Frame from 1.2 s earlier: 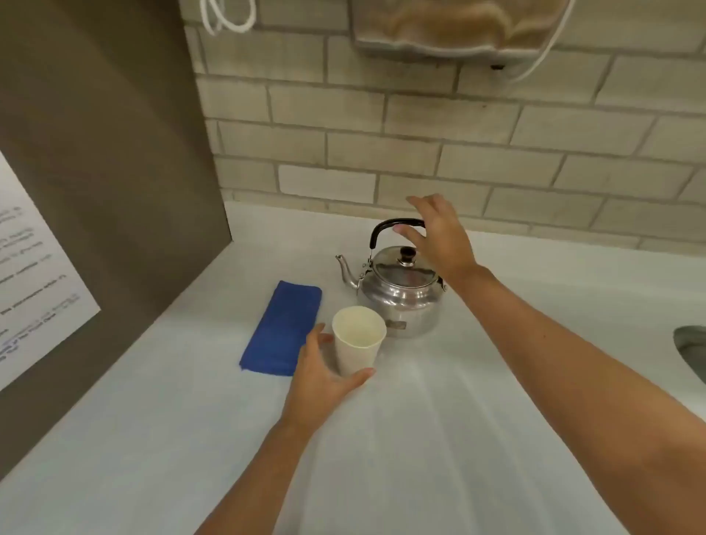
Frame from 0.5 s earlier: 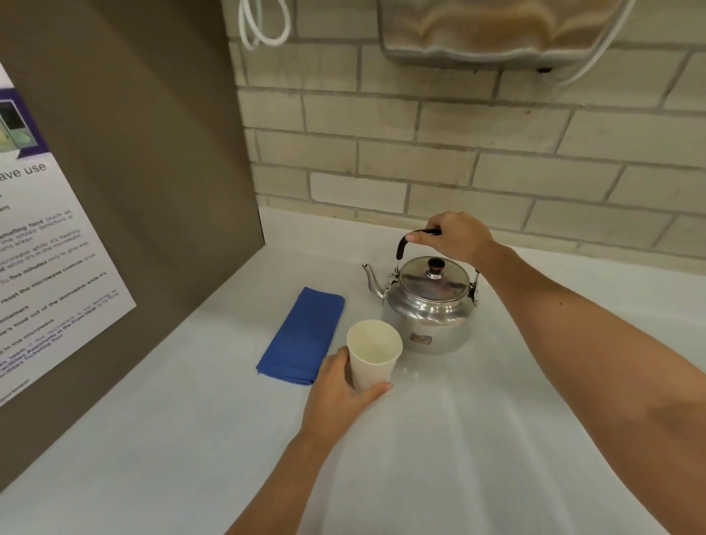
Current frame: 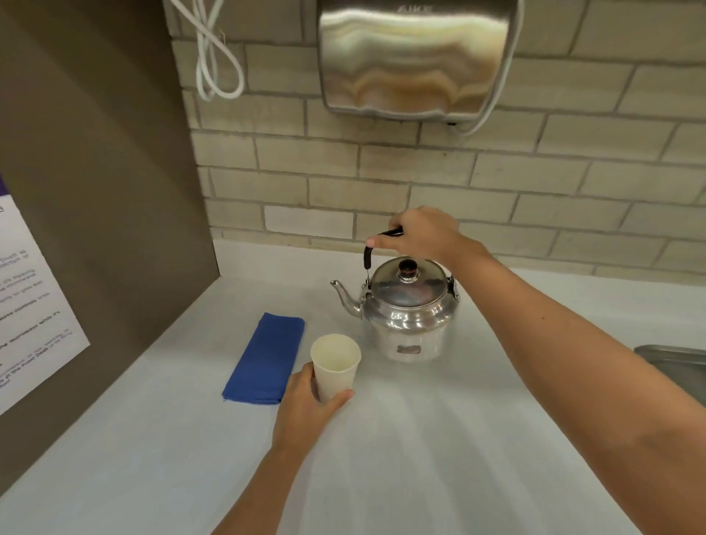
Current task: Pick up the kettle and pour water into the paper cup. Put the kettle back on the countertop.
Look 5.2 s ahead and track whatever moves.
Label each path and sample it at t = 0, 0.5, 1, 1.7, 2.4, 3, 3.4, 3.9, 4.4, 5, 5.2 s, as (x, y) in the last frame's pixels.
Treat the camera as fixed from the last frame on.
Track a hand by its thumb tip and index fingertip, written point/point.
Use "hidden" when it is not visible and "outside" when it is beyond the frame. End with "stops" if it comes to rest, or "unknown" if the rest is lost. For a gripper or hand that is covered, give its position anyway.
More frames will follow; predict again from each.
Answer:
silver kettle with black handle: (408, 308) (428, 325) (448, 333) (445, 330) (442, 326) (438, 322) (436, 321) (443, 327) (444, 326) (384, 309) (375, 313)
left hand: (354, 393)/(325, 362) (354, 392)/(327, 367) (353, 392)/(325, 364) (353, 393)/(325, 364) (353, 392)/(324, 363) (353, 392)/(324, 363) (353, 391)/(325, 363) (354, 393)/(324, 363) (350, 395)/(326, 367) (349, 406)/(326, 378) (349, 411)/(322, 379)
right hand: (364, 238)/(406, 245) (358, 255)/(397, 254) (361, 275)/(404, 262) (351, 283)/(391, 264) (348, 287)/(384, 263) (343, 287)/(374, 261) (338, 287)/(366, 258) (350, 290)/(387, 268) (383, 259)/(427, 256) (352, 249)/(385, 260) (346, 254)/(377, 266)

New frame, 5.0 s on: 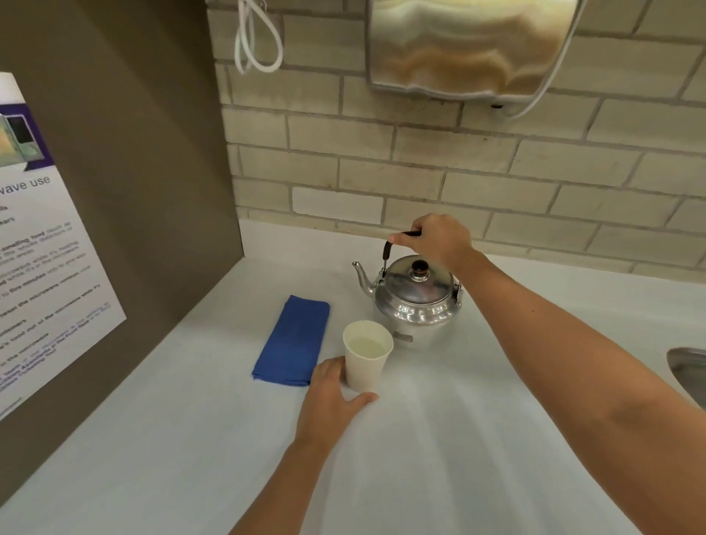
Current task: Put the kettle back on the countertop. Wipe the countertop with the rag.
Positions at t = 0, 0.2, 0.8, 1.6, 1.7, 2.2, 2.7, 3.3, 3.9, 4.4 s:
silver kettle with black handle: (416, 298) (405, 301) (406, 307) stops
folded blue rag: (293, 341) (293, 341) (293, 341) (293, 341) (290, 338) (295, 345) (338, 472) (436, 436) (254, 412) (306, 343)
left hand: (378, 392)/(354, 364) (378, 398)/(351, 364) (372, 391)/(346, 357) (316, 361)/(323, 350) (313, 346)/(313, 333) (304, 340)/(307, 318) (356, 464)/(346, 418) (454, 429)/(446, 392) (269, 402)/(266, 371) (316, 335)/(318, 314)
right hand: (387, 235)/(421, 248) (379, 240)/(411, 253) (389, 243)/(407, 255) (427, 413)/(444, 388) (415, 437)/(435, 408) (445, 446)/(463, 417) (471, 464)/(474, 435) (491, 459)/(492, 427) (445, 438)/(459, 420) (442, 413)/(456, 404)

